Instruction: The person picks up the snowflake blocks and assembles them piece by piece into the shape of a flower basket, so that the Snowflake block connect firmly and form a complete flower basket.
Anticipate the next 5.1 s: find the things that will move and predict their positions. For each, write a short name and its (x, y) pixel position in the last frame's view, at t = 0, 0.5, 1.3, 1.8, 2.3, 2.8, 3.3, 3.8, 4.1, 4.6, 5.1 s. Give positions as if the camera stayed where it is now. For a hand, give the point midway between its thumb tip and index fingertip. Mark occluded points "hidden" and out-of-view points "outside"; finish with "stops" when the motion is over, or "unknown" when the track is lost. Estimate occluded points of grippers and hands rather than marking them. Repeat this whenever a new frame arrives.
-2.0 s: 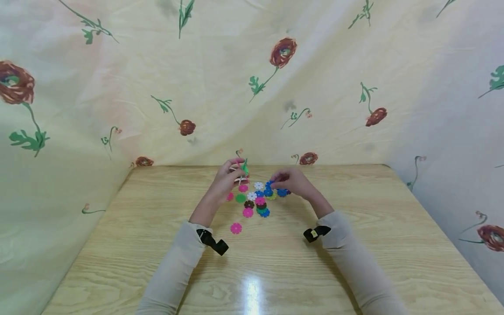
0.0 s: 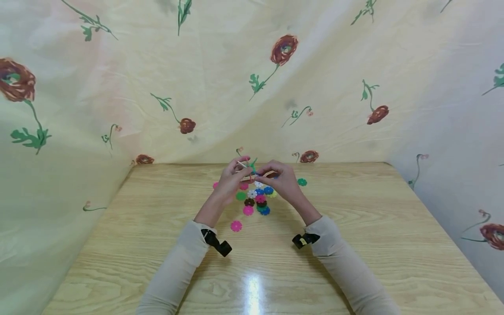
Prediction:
pink snowflake block: (261, 199) (261, 199) (260, 198) (259, 198) (260, 200) (263, 187) (258, 174) (257, 173) (257, 172) (258, 170) hidden
right hand: (264, 175) (274, 179) (268, 198) (268, 199) (268, 200) (270, 186) (268, 174) stops

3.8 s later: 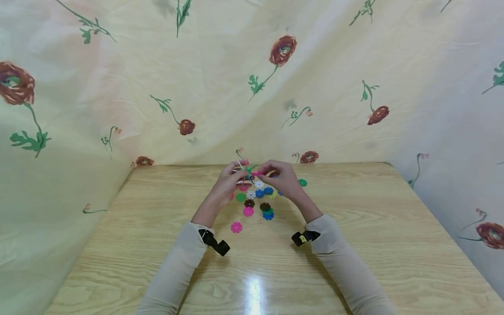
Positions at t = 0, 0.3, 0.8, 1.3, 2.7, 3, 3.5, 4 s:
brown snowflake block: (265, 207) (265, 207) (265, 207) (265, 207) (262, 207) (263, 207) (264, 191) (259, 168)
right hand: (266, 174) (265, 173) (265, 171) (264, 174) (269, 208) (269, 209) (270, 190) (268, 164)

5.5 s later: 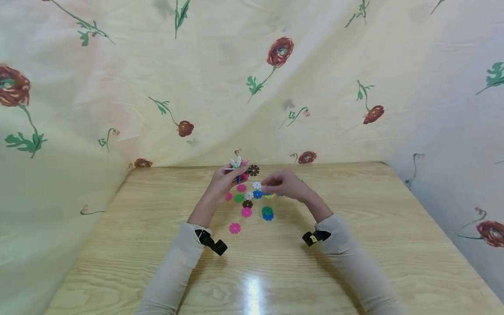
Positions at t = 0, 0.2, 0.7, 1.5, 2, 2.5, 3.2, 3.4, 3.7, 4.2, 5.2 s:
brown snowflake block: (253, 170) (253, 170) (252, 170) (257, 177) (258, 176) (258, 177) (250, 173) (246, 171) (246, 173) (249, 175) (250, 182)
green snowflake block: (267, 211) (267, 211) (269, 207) (261, 165) (259, 163) (257, 165) (252, 161) (248, 160) (248, 161) (251, 163) (254, 170)
blue snowflake block: (268, 216) (268, 216) (268, 216) (268, 216) (268, 216) (268, 216) (268, 216) (268, 216) (268, 216) (269, 214) (272, 185)
right hand: (270, 187) (272, 203) (276, 206) (270, 162) (268, 161) (266, 163) (270, 161) (272, 180) (274, 212) (276, 216) (279, 183)

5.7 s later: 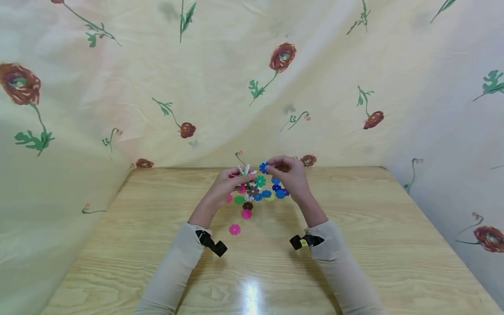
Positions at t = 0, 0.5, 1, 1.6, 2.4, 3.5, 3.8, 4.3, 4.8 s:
multicolored snowflake block assembly: (247, 177) (246, 176) (247, 176) (247, 174) (238, 173) (237, 173) (240, 175) (242, 176) (244, 176)
brown snowflake block: (253, 190) (252, 190) (253, 189) (251, 188) (235, 184) (233, 184) (235, 188) stops
green snowflake block: (260, 181) (259, 181) (261, 181) (259, 179) (247, 181) (245, 183) (247, 186) stops
blue snowflake block: (265, 167) (260, 169) (259, 168) (259, 167) (251, 171) (250, 172) (253, 176) (255, 179) (257, 179)
pink snowflake block: (247, 214) (247, 214) (247, 214) (247, 214) (247, 214) (259, 208) (264, 181) (261, 167) (258, 168)
left hand: (262, 174) (259, 169) (260, 169) (259, 165) (252, 167) (251, 169) (254, 170) (256, 173) (258, 173)
right hand: (274, 165) (270, 167) (268, 165) (268, 165) (261, 195) (267, 205) (272, 179) (270, 165) (267, 166)

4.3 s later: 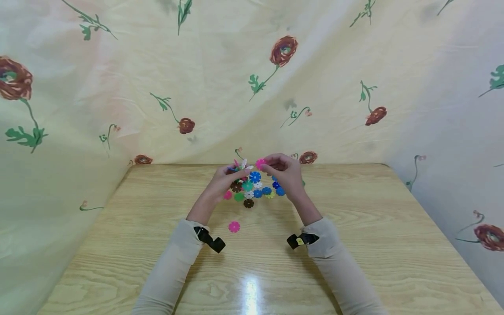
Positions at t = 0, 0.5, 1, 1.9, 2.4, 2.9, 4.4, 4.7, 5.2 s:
multicolored snowflake block assembly: (242, 173) (244, 173) (244, 173) (231, 166) (232, 170) (236, 171) (245, 178) stops
green snowflake block: (247, 186) (250, 185) (249, 186) (232, 179) (230, 181) (233, 184) hidden hidden hidden
blue snowflake block: (255, 177) (257, 177) (257, 178) (240, 173) (239, 178) (243, 180) (252, 188) stops
pink snowflake block: (261, 164) (258, 165) (257, 166) (243, 162) (244, 167) (248, 171) (258, 178) stops
pink snowflake block: (234, 227) (234, 227) (234, 227) (234, 227) (233, 227) (243, 226) (259, 167) stops
left hand: (256, 170) (258, 170) (258, 171) (242, 156) (244, 159) (248, 162) (259, 168) stops
right hand: (271, 163) (268, 163) (267, 164) (258, 194) (242, 229) (249, 229) (267, 164) stops

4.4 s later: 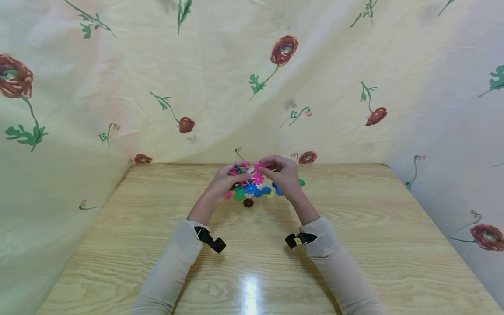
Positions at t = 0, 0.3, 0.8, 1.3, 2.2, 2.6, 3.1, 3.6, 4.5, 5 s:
multicolored snowflake block assembly: (245, 178) (244, 179) (245, 178) (245, 178) (240, 170) (238, 170) (237, 170) (240, 174) stops
blue snowflake block: (251, 188) (251, 189) (253, 189) (252, 190) (240, 182) (236, 181) (234, 181) (235, 184) stops
pink snowflake block: (257, 179) (258, 180) (258, 179) (258, 180) (250, 178) (247, 178) (245, 179) (246, 184) stops
pink snowflake block: (259, 167) (258, 167) (257, 167) (257, 168) (256, 169) (255, 170) (252, 170) (255, 176) stops
blue snowflake block: (279, 192) (279, 192) (279, 192) (279, 192) (279, 192) (279, 192) (279, 192) (279, 192) (274, 184) (261, 166)
left hand: (258, 168) (258, 169) (258, 170) (259, 170) (253, 161) (250, 159) (250, 159) (253, 163) stops
right hand: (266, 164) (266, 165) (266, 165) (265, 166) (266, 167) (269, 162) (282, 173) (286, 190) (281, 187) (270, 164)

